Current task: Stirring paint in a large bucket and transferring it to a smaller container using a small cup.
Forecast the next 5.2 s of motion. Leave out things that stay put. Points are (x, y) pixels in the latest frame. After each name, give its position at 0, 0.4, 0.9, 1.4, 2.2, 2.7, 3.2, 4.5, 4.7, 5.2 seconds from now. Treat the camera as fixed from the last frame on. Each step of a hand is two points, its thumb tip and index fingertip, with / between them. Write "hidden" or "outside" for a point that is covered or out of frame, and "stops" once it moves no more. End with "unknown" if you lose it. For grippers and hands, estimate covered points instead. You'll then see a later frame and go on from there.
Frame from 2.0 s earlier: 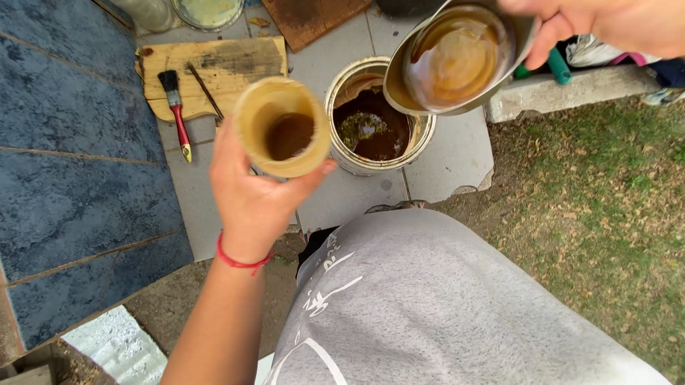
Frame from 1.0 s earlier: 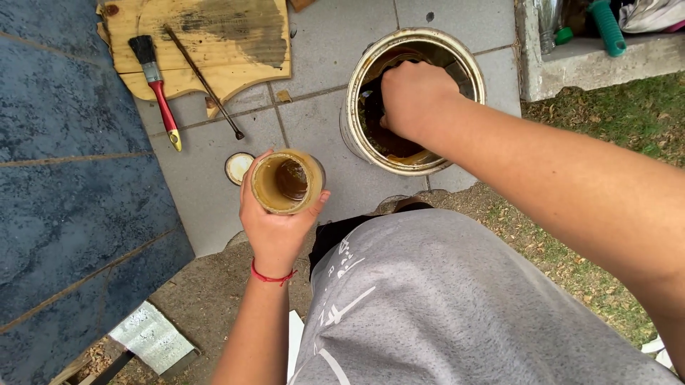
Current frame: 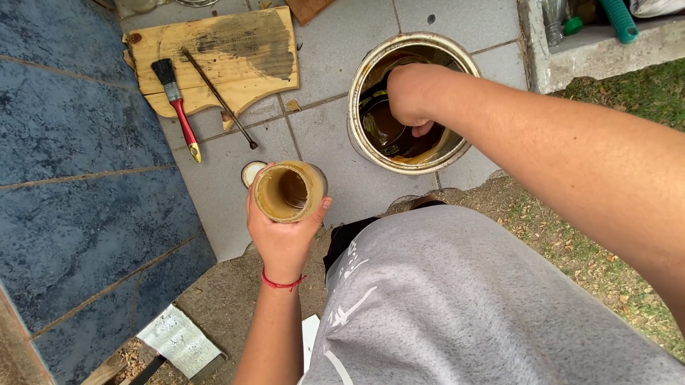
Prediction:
paint-stained glass jar: (290, 190) (287, 196) (292, 199) (307, 191) (332, 178) (270, 110) (298, 30) outside outside outside
small metal tin cup: (387, 118) (390, 114) (398, 110) (426, 97) (472, 88) (455, 105) (450, 106) (513, 106) (511, 106) (534, 128)
square brown board: (308, 9) (308, 9) (308, 9) (308, 9) (308, 9) (308, 9) (308, 9) (308, 9) (308, 9) outside
left hand: (327, 197)/(279, 171) (324, 200)/(274, 170) (326, 201)/(278, 171) (336, 195)/(286, 157) (360, 188)/(331, 155) (326, 118)/(282, 83) (349, 56)/(295, 37) outside outside outside
right hand: (421, 119)/(416, 105) (434, 124)/(435, 120) (455, 124)/(447, 96) (460, 75)/(455, 88) (513, 74)/(487, 77) (492, 92)/(467, 90) (486, 93)/(465, 95) (562, 99)/(540, 87) (560, 98)/(530, 96) (592, 123)/(561, 101)

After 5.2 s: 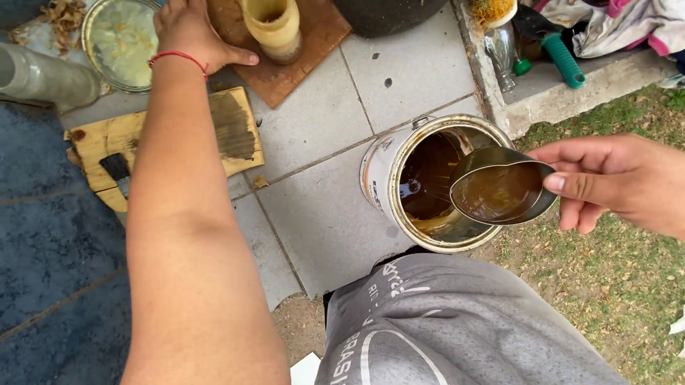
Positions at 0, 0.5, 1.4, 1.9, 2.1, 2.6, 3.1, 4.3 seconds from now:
paint-stained glass jar: (273, 26) (273, 26) (315, 131) (344, 127) stops
small metal tin cup: (502, 189) (504, 181) (481, 185) (489, 180) (492, 175) (494, 169) (482, 177) (489, 181)
square brown board: (276, 37) (290, 66) (312, 108) (322, 114) (323, 116) (323, 116) (320, 118) (291, 190)
pale stained wooden board: (161, 148) (161, 148) (165, 159) (154, 162) (158, 157) (157, 153) (149, 157) (149, 157)
red-handled paintbrush: (119, 176) (119, 176) (114, 194) (113, 188) (111, 186) (103, 168) stops
thin dark metal rod: (167, 174) (167, 174) (150, 170) (155, 196) (155, 194) (142, 185) (133, 186) (133, 186)
left hand: (255, 59)/outside (277, 101)/(206, 43) (290, 147)/(256, 69) (300, 145)/(253, 110) (260, 164)/(247, 123) (249, 195)/(242, 150) (280, 179)/(263, 133) (318, 263)/(282, 229)
right hand: (556, 186)/(523, 162) (552, 178)/(526, 152) (525, 177)/(503, 156) (532, 174)/(510, 152) (538, 168)/(515, 142) (536, 158)/(516, 135) (529, 170)/(506, 142) (533, 171)/(502, 164)

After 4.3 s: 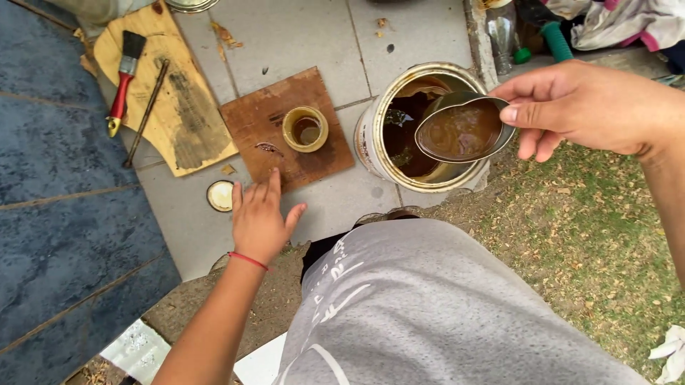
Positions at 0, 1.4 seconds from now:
paint-stained glass jar: (305, 129) (384, 140)
small metal tin cup: (464, 128) (535, 90)
square brown board: (287, 132) (271, 149)
left hand: (304, 205)/(274, 170) (378, 182)/(350, 126)
right hand: (502, 117)/(478, 115) (594, 73)/(556, 61)

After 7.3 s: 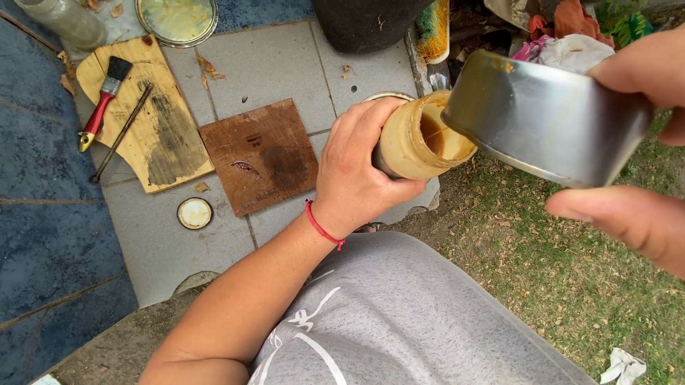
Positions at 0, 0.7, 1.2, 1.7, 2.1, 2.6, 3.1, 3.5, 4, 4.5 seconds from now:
paint-stained glass jar: (425, 137) (416, 140) (414, 141) (411, 140) (406, 143) (395, 139) (349, 135) (330, 150) (318, 153) (336, 144)
small metal tin cup: (546, 120) (519, 126) (528, 124) (536, 122) (519, 101) (536, 99) (399, 138) (387, 144) (374, 150) (416, 141)
left hand: (424, 175)/(407, 108) (418, 179)/(400, 111) (418, 179)/(402, 114) (412, 179)/(395, 113) (408, 178)/(389, 115) (399, 173)/(375, 113) (366, 159)/(332, 110) (353, 174)/(323, 126) (345, 177)/(309, 126) (357, 174)/(329, 123)
right hand: (633, 149)/(584, 69) (623, 137)/(577, 66) unknown

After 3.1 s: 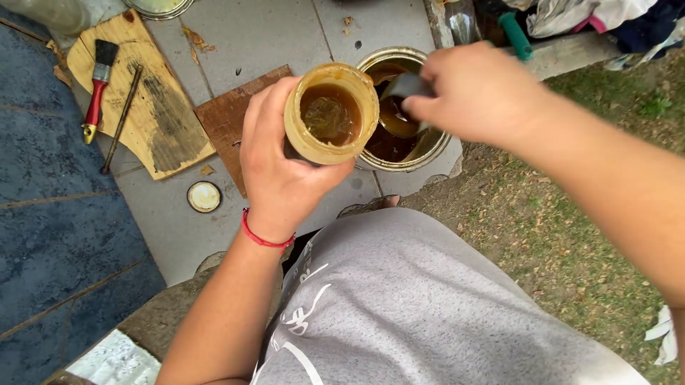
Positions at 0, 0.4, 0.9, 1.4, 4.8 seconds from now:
paint-stained glass jar: (331, 114) (310, 134) (298, 138) (319, 125) (365, 119)
small metal tin cup: (405, 105) (392, 112) (378, 120) (425, 107) (535, 31)
left hand: (355, 141)/(306, 85) (342, 159)/(299, 106) (333, 163)/(282, 107) (348, 157)/(307, 100) (374, 159)/(348, 93)
right hand: (409, 105)/(431, 97) (373, 118)/(393, 112) (410, 108)/(417, 127) (458, 83)/(457, 104) outside/(582, 7)

